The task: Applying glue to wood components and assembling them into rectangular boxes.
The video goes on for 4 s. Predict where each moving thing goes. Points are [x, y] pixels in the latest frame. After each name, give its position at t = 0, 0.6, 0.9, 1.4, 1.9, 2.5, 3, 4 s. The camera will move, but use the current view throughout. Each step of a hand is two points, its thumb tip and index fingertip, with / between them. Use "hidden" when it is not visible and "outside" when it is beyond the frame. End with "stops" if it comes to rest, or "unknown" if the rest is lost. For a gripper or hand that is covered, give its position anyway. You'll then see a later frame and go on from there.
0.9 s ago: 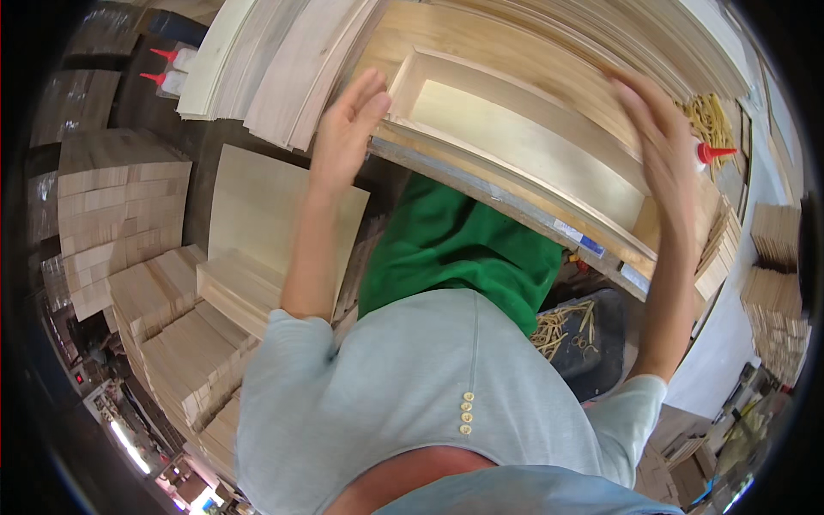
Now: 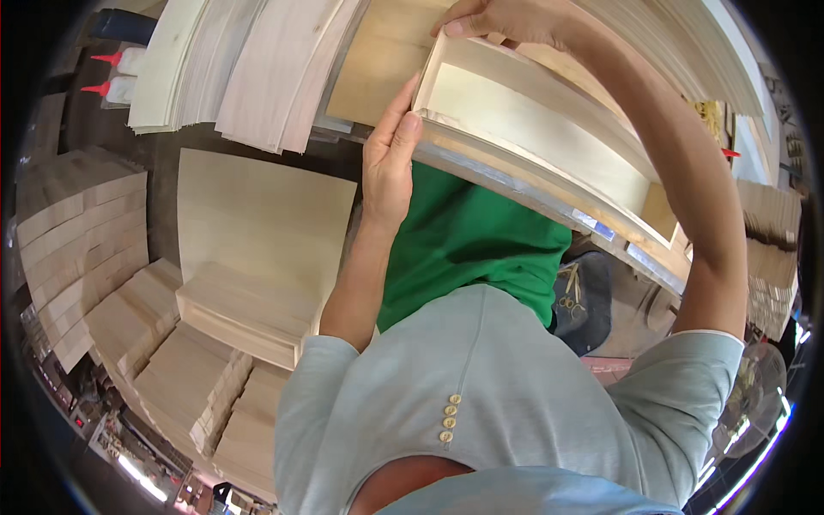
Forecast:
open rectangular wooden box: [547, 129] [559, 114] [586, 105] [265, 295] [232, 334] [229, 330] [213, 356] hidden
left hand: [413, 110]/[420, 77] [434, 142]/[408, 121] [551, 245]/[536, 201] [268, 285]/[253, 276] [238, 359]/[227, 350] [230, 347]/[226, 350] [199, 228]/[187, 216] unknown
right hand: [451, 33]/[448, 35] [661, 139]/[659, 105] [671, 142]/[664, 121] [313, 288]/[282, 276] [404, 247]/[392, 234] [420, 246]/[408, 231] [423, 218]/[415, 201] [752, 86]/[745, 84]

